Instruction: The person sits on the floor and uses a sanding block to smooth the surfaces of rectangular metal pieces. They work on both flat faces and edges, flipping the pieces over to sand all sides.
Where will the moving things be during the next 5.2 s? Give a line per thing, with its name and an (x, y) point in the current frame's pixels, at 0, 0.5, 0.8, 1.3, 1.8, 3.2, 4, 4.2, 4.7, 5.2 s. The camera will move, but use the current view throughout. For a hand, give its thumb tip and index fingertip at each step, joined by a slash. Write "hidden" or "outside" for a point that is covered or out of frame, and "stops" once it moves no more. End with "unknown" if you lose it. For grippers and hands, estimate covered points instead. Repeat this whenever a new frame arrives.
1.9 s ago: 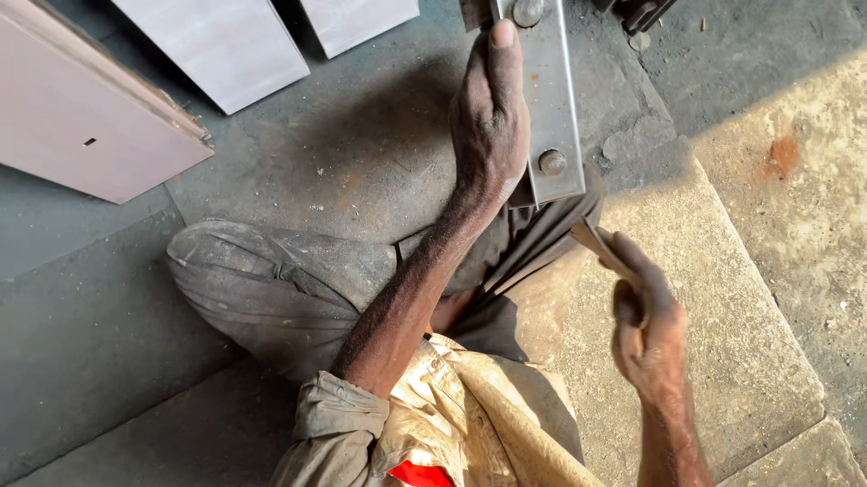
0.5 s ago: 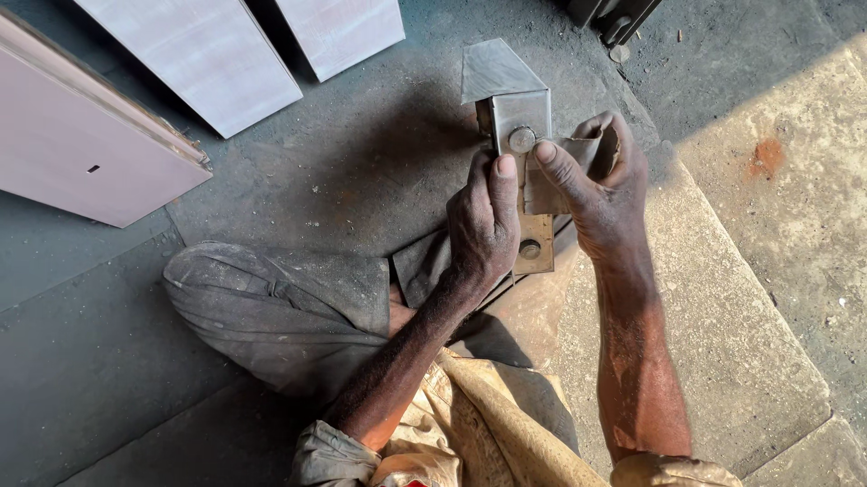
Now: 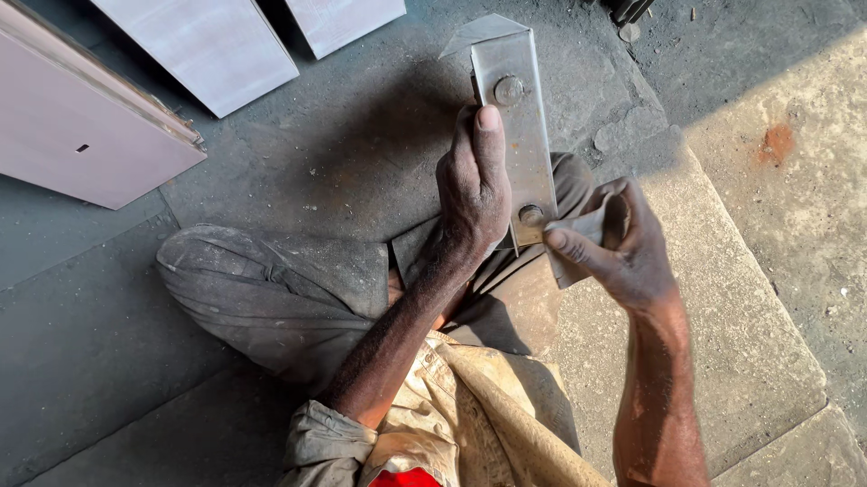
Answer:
rectangular metal box panel with two bolts: (518, 135) (520, 121) (529, 121) (537, 131) (550, 132) (528, 128) (537, 127) (538, 136) (544, 152) (535, 153)
folded brown sandpaper: (583, 241) (568, 242) (578, 234) (603, 230) (601, 155) (596, 126) (637, 187) (643, 266) (575, 282) (566, 291)
left hand: (488, 119)/(500, 122) (493, 94)/(501, 93) (497, 92)/(506, 86) (505, 102)/(516, 97) (541, 128)/(547, 119) (518, 130)/(526, 127) (516, 123)/(534, 112) (512, 133)/(526, 118) (514, 154)/(538, 153) (511, 165)/(537, 159)
right hand: (553, 226)/(587, 198) (552, 220)/(588, 216) (551, 223)/(593, 214) (564, 220)/(612, 205) (564, 170)/(622, 139) (564, 101)/(613, 78) (597, 180)/(642, 154) (630, 265)/(656, 234) (576, 282)/(577, 249) (560, 255)/(554, 231)

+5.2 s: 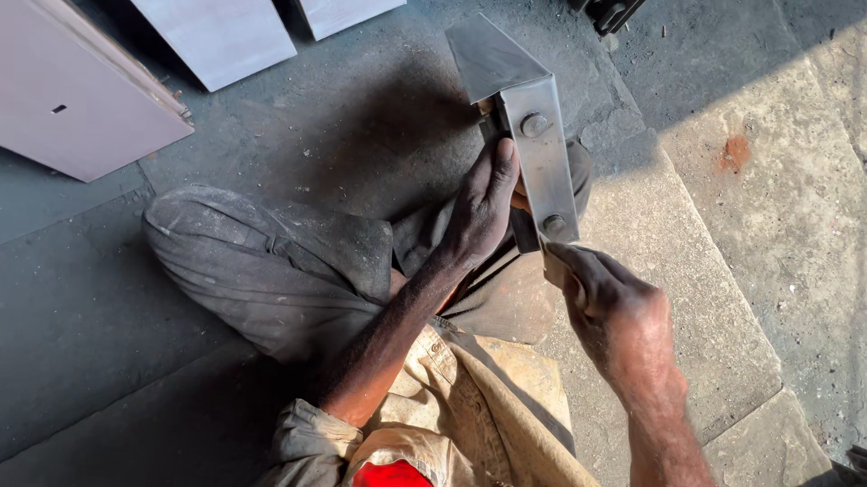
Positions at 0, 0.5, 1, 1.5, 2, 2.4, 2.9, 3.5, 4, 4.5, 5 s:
rectangular metal box panel with two bolts: (532, 139) (512, 141) (502, 117) (500, 96) (515, 128) (513, 133) (516, 122) (530, 122) (537, 124) (535, 125) (522, 130)
folded brown sandpaper: (561, 268) (578, 289) (526, 191) (530, 139) (615, 239) (583, 232) (580, 224) (574, 162) (571, 169) (608, 86) (590, 77)
left hand: (512, 148)/(532, 147) (479, 143)/(503, 142) (484, 161)/(509, 154) (492, 149)/(520, 147) (469, 107)/(499, 113) (480, 116)/(493, 120) (479, 105)/(493, 107) (513, 112)/(517, 113) (526, 118)/(527, 115) (533, 136)/(527, 139) (524, 143)/(520, 121)
right hand: (556, 234)/(551, 211) (577, 285)/(569, 257) (528, 216)/(524, 182) (542, 184)/(539, 159) (584, 238)/(619, 232) (562, 213)/(592, 223) (571, 204)/(586, 202) (546, 167)/(589, 144) (551, 157)/(596, 144) (570, 115)/(613, 33) (556, 94)/(583, 28)

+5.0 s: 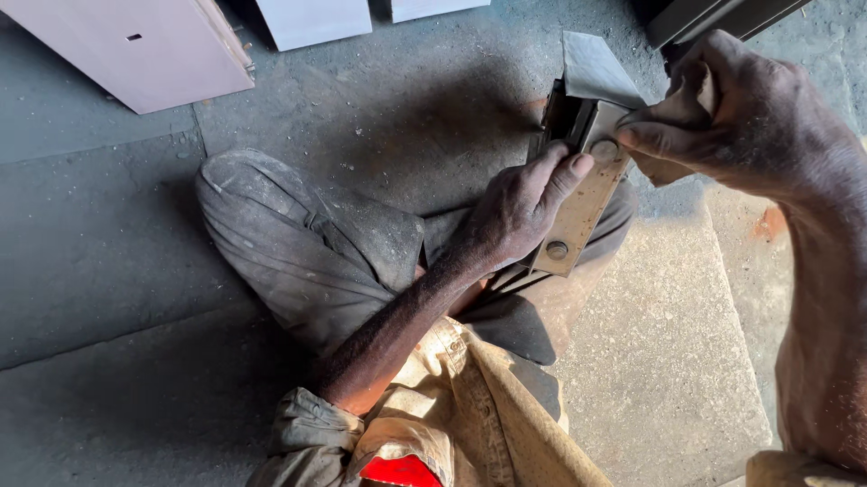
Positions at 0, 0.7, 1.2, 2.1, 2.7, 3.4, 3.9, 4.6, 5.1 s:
rectangular metal box panel with two bolts: (585, 162) (456, 111) (441, 110) (448, 116) (454, 120) (465, 122) (441, 135) (422, 149) (418, 154)
folded brown sandpaper: (669, 127) (553, 184) (416, 201) (375, 156) (349, 126) (367, 147) hidden hidden hidden
left hand: (587, 176)/(583, 152) (349, 97)/(362, 96) (318, 121)/(339, 121) (356, 135)/(379, 131) (352, 140)/(391, 141) (353, 153)/(385, 153) (318, 156)/(355, 154) (276, 167)/(306, 162) (275, 170)/(299, 168)
right hand: (630, 136)/(676, 77) (558, 184)/(549, 178) (413, 190)/(380, 151) (417, 206)/(381, 167) (381, 178)/(351, 125) (374, 177)/(345, 125) (398, 226)/(392, 175) (395, 192)/(402, 144) (431, 143)/(459, 107)

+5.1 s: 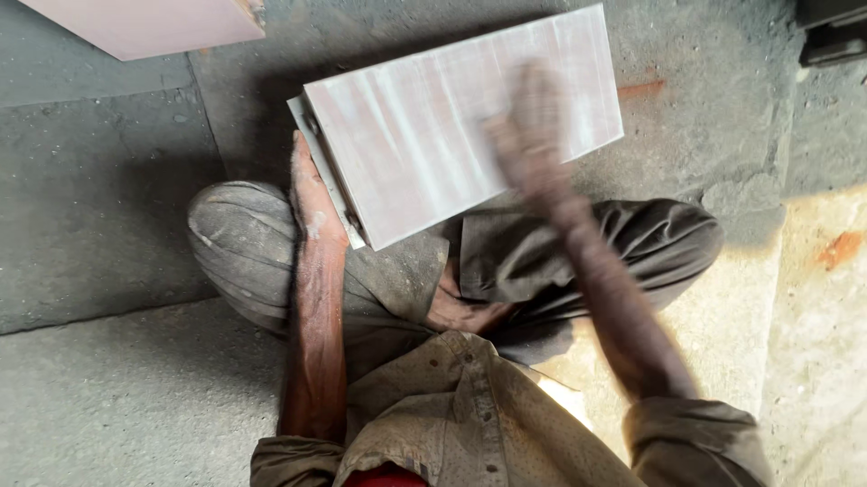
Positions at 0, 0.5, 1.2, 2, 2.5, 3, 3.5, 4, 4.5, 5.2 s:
rectangular metal box panel with two bolts: (463, 124) (466, 132) (481, 127) (480, 135) (475, 135) (478, 126) (471, 120) (469, 124) (475, 126) (488, 131)
left hand: (293, 134)/(320, 122) (298, 148)/(323, 141) (305, 146)/(334, 142) (313, 152)/(333, 149) (306, 147)/(335, 137) (307, 144)/(321, 136) (302, 139)/(313, 133) (297, 138)/(313, 135) (300, 142)/(321, 126) (319, 152)/(344, 142)
right hand: (484, 122)/(527, 76) (514, 75)/(539, 27) (395, 93)/(422, 28) (547, 28)/outside (541, 25)/outside (532, 110)/(569, 72) (488, 132)/(532, 88) (481, 136)/(505, 88) (431, 112)/(451, 52) (492, 53)/outside

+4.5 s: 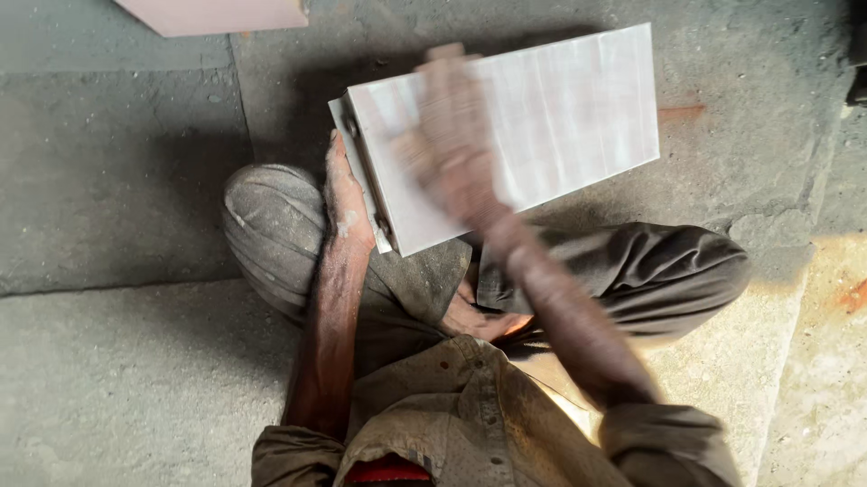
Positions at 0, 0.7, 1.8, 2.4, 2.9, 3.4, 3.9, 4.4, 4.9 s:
rectangular metal box panel with two bolts: (507, 133) (519, 139) (507, 136) (493, 128) (500, 133) (523, 132) (532, 120) (530, 121) (534, 115)
folded brown sandpaper: hidden hidden hidden hidden (356, 189) (343, 158) (373, 120) (409, 199) (448, 264)
left hand: (331, 132)/(351, 118) (347, 143)/(371, 136) (333, 135)/(349, 130) (325, 131)/(356, 116) (345, 144)/(338, 127) (333, 141)/(364, 135) (362, 123)/(389, 115) (358, 119)/(384, 101) (367, 127)/(387, 112)
right hand: (467, 115)/(493, 56) (533, 61)/(580, 10) (542, 131)/(584, 94) (426, 193)/(442, 136) (385, 170)/(400, 104) (370, 140)/(382, 76) (375, 151)/(394, 85) (389, 206)/(412, 128) (420, 250)/(448, 179)

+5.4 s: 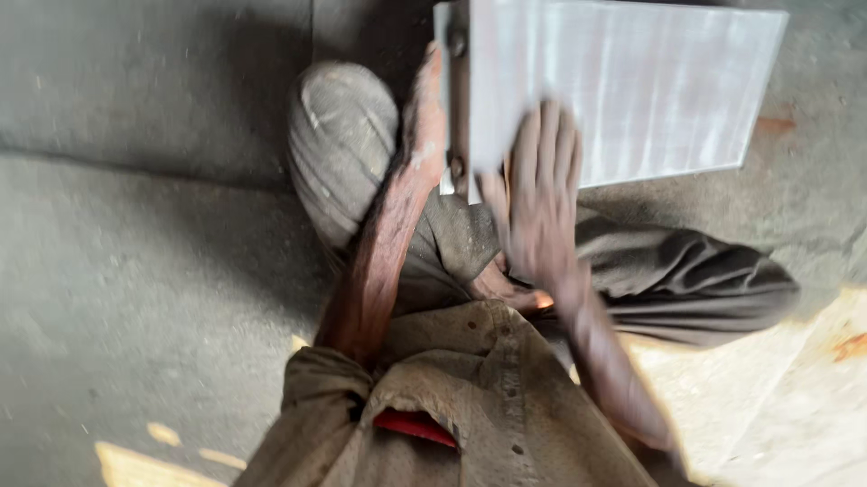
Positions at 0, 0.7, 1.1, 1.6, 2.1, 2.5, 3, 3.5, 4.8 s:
rectangular metal box panel with two bolts: (610, 92) (591, 103) (573, 106) (552, 109) (543, 113) (535, 109) (531, 110) (533, 115) (592, 106)
folded brown sandpaper: (508, 173) (574, 182) hidden hidden hidden hidden hidden hidden (413, 73)
left hand: (428, 62)/(447, 51) (417, 63)/(424, 61) (398, 59)/(423, 51) (376, 69)/(408, 63) (365, 75)/(389, 70) (359, 73)/(388, 65) (360, 69)/(389, 60) (364, 68)/(393, 57) (396, 62)/(422, 64)
right hand: (484, 168)/(535, 102) (552, 151)/(617, 102) (605, 128)/(665, 98) (657, 112)/(710, 113) (667, 100)/(707, 109) (661, 111)/(705, 119) (657, 77)/(705, 82) (689, 37)/(735, 21) (445, 67)/outside

